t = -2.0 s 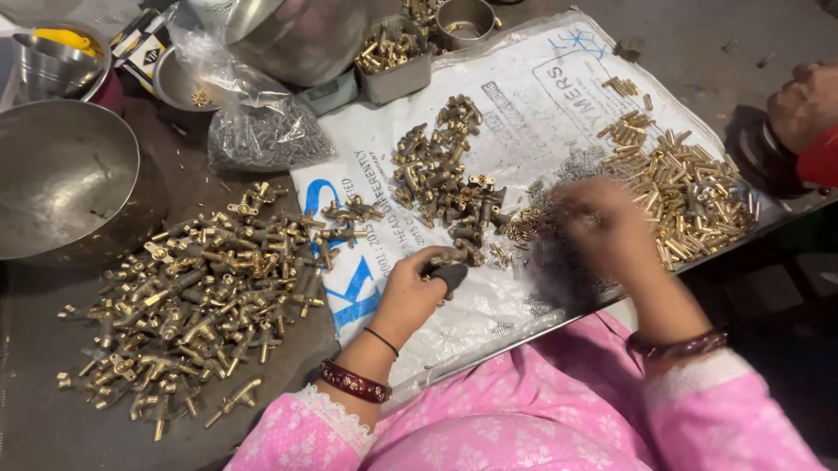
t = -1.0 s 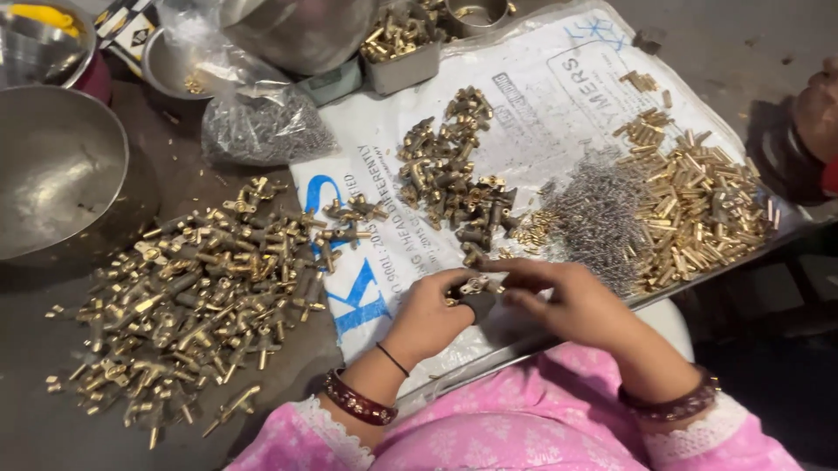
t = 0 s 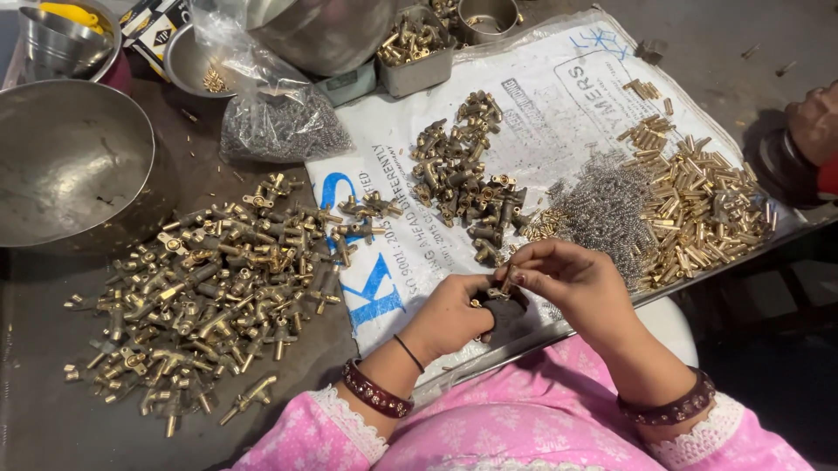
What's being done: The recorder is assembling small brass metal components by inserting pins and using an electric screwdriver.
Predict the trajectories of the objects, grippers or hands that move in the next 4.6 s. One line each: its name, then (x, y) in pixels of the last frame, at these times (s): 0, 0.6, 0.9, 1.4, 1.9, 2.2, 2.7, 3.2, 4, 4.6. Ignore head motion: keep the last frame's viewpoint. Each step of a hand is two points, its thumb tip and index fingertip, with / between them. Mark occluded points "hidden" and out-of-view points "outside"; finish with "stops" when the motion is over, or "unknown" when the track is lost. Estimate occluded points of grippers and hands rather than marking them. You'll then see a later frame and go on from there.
brass T-shaped fitting: (495, 296) (478, 298) (479, 294) (473, 286) (476, 290) (478, 294) (479, 295) (476, 298) (233, 225) hidden
left hand: (497, 314)/(513, 302) (482, 283)/(501, 282) (482, 268)/(496, 286) (475, 249)/(494, 287) (474, 255)/(493, 285) (474, 259)/(495, 282) (475, 273)/(494, 283) (483, 271)/(497, 286) (278, 234)/(264, 202) (490, 276)/(514, 255)
right hand: (521, 276)/(515, 265) (560, 268)/(549, 257) (552, 272)/(543, 262) (554, 260)/(559, 250) (507, 290)/(506, 280) (499, 294)/(501, 280) (500, 296)/(503, 281) (501, 297)/(509, 286) (554, 293)/(550, 286) (560, 290)/(552, 285)

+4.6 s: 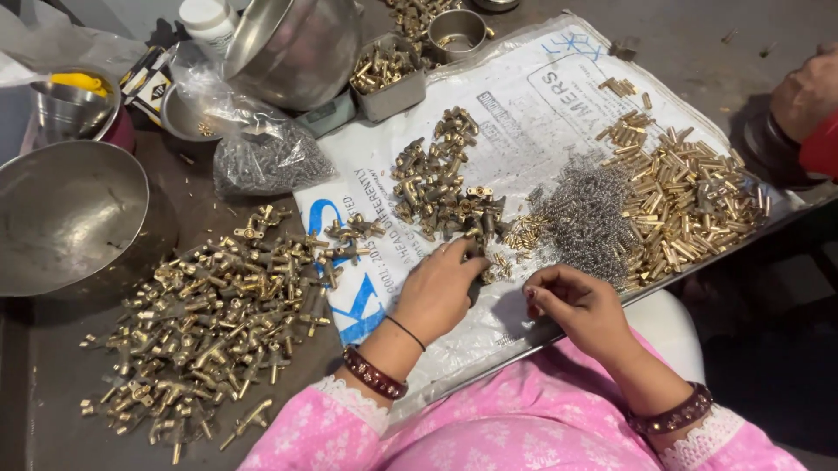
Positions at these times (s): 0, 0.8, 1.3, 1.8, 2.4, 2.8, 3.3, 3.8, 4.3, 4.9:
brass T-shaped fitting: (474, 254) (449, 268) (464, 280) (463, 285) (459, 281) (464, 286) (479, 300) (478, 321) (457, 298) (450, 302)
brass pin: hidden hidden hidden hidden hidden (679, 218) (489, 286) hidden hidden hidden
left hand: (464, 284)/(486, 262) (452, 287)/(472, 271) (462, 303)/(479, 276) (476, 305)/(485, 282) (464, 304)/(484, 278) (480, 300)/(487, 281) (474, 323)/(495, 296) (478, 301)/(494, 310) (457, 268)/(472, 299) (447, 262)/(461, 297)
right hand: (536, 292)/(529, 289) (494, 284)/(491, 273) (497, 264)/(497, 247) (492, 283)/(491, 271) (675, 233)/(670, 216) (656, 219)/(654, 206) (504, 285)/(493, 277) (500, 298)/(491, 285) (487, 269)/(486, 261) (468, 299)/(465, 285)

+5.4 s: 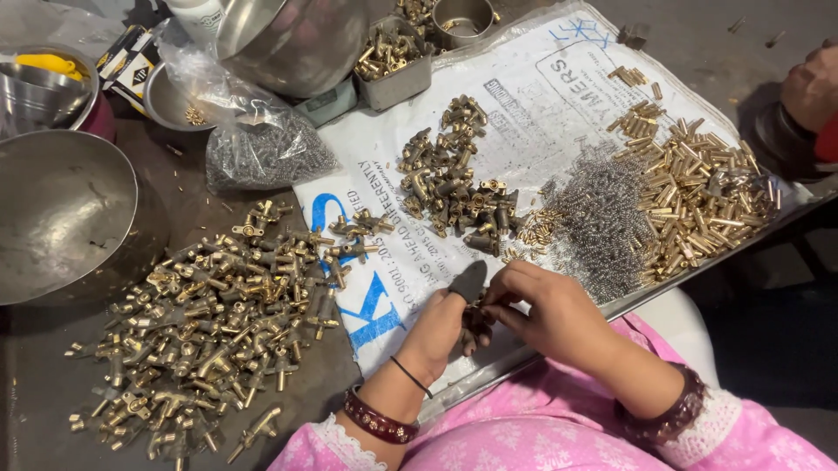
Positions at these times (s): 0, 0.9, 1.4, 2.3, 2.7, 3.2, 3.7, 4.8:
brass T-shaped fitting: (482, 243) (479, 302) (482, 296) (475, 293) (485, 302) (495, 308) (469, 308) (469, 314)
brass pin: hidden hidden hidden hidden (521, 282) (503, 299) hidden hidden
left hand: (473, 288)/(492, 307) (486, 320)/(502, 298) (483, 319)/(498, 298) (484, 312)/(501, 289) (487, 326)/(506, 306) (492, 335)/(511, 314) (470, 274)/(490, 308) (465, 289)/(486, 303)
right hand: (498, 309)/(500, 296) (503, 250)/(489, 237) (507, 266)/(505, 249) (700, 221)/(714, 218) (541, 281)/(528, 267) (521, 301)/(506, 283) (506, 270)/(497, 258) (492, 314)/(494, 302)

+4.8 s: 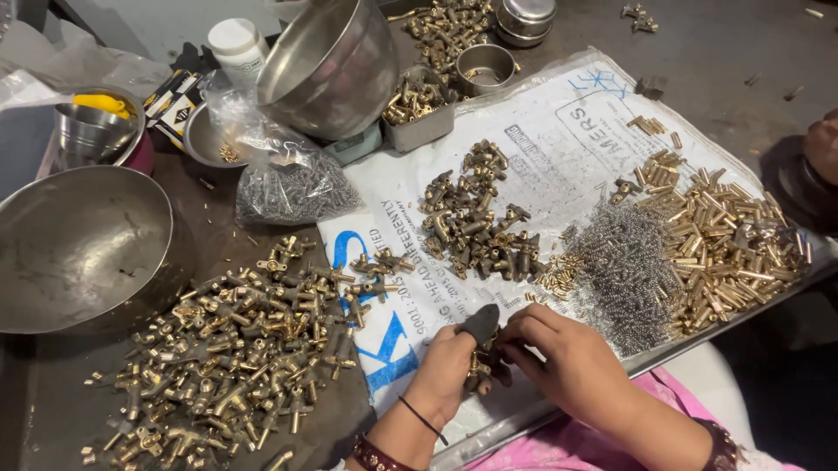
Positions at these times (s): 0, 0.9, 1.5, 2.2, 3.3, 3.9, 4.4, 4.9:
brass T-shaped fitting: hidden (468, 334) (480, 352) (481, 338) (492, 334) (506, 348) (489, 353) (475, 343)
left hand: (481, 327)/(501, 342) (483, 347)/(489, 315) (492, 360)/(503, 337) (499, 350)/(506, 335) (505, 352)/(508, 333) (503, 373)/(522, 348) (495, 320)/(511, 346) (476, 301)/(499, 334)
right hand: (509, 354)/(511, 342) (500, 316)/(494, 289) (504, 342)/(504, 329) (699, 229)/(680, 215) (537, 319)/(522, 312) (528, 334)/(515, 321) (569, 244)/(561, 233) (543, 256)/(545, 247)

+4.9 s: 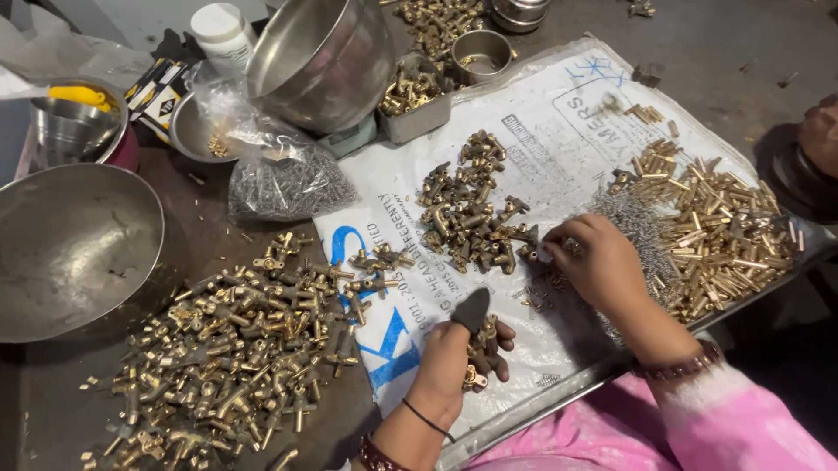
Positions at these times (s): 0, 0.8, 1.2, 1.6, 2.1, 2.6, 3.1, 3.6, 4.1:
brass T-shaped fitting: (482, 345) (500, 370) hidden hidden hidden hidden hidden hidden hidden
brass T-shaped fitting: hidden hidden (480, 328) (484, 322) (497, 337) (499, 327) (504, 337) (506, 342) (514, 347)
brass pin: hidden hidden hidden hidden hidden hidden (532, 305) (522, 331) (526, 333)
left hand: (483, 303)/(506, 336) (500, 336)/(521, 348) (507, 345)/(506, 328) (491, 343)/(501, 322) (505, 355)/(514, 333) (510, 350)/(525, 330) (511, 356)/(525, 336) (517, 361)/(523, 340) (518, 372)/(540, 352)
right hand: (548, 253)/(550, 243) (529, 322)/(530, 314) (537, 272)/(537, 261) (498, 300)/(492, 283) (526, 333)/(525, 320) (701, 245)/(708, 229) (556, 311)/(541, 280) (536, 322)/(532, 314) (539, 323)/(535, 316)

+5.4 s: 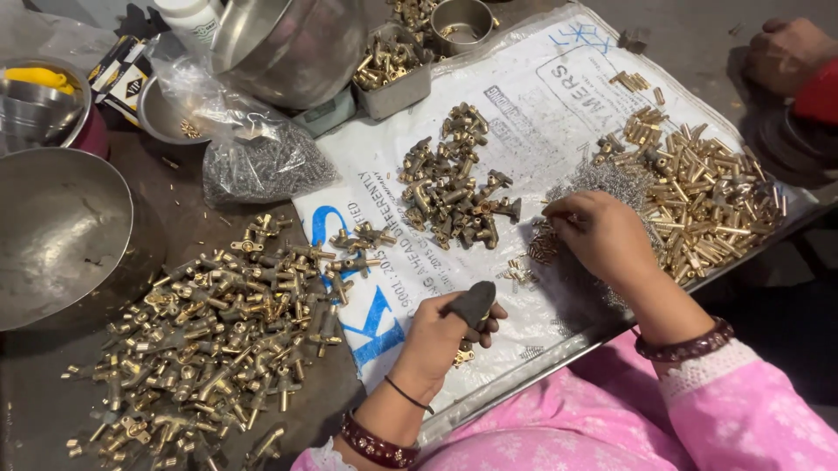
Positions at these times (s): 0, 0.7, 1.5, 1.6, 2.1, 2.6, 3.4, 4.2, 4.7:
brass T-shaped fitting: (477, 327) (470, 319) (472, 319) (468, 318) (468, 315) (472, 329) (196, 309) hidden hidden
left hand: (482, 303)/(498, 312) (464, 284)/(488, 308) (467, 288)/(489, 313) (462, 286)/(486, 310) (454, 285)/(482, 304) (467, 294)/(488, 310) (237, 334)/(201, 309) (443, 352)/(441, 323) (460, 274)/(466, 253)
right hand: (546, 232)/(542, 220) (533, 226)/(531, 221) (533, 260)/(532, 250) (530, 262)/(522, 252) (499, 306)/(492, 297) (493, 320)/(497, 309) (557, 334)/(552, 320) (569, 328)/(557, 321) (507, 252)/(494, 228)

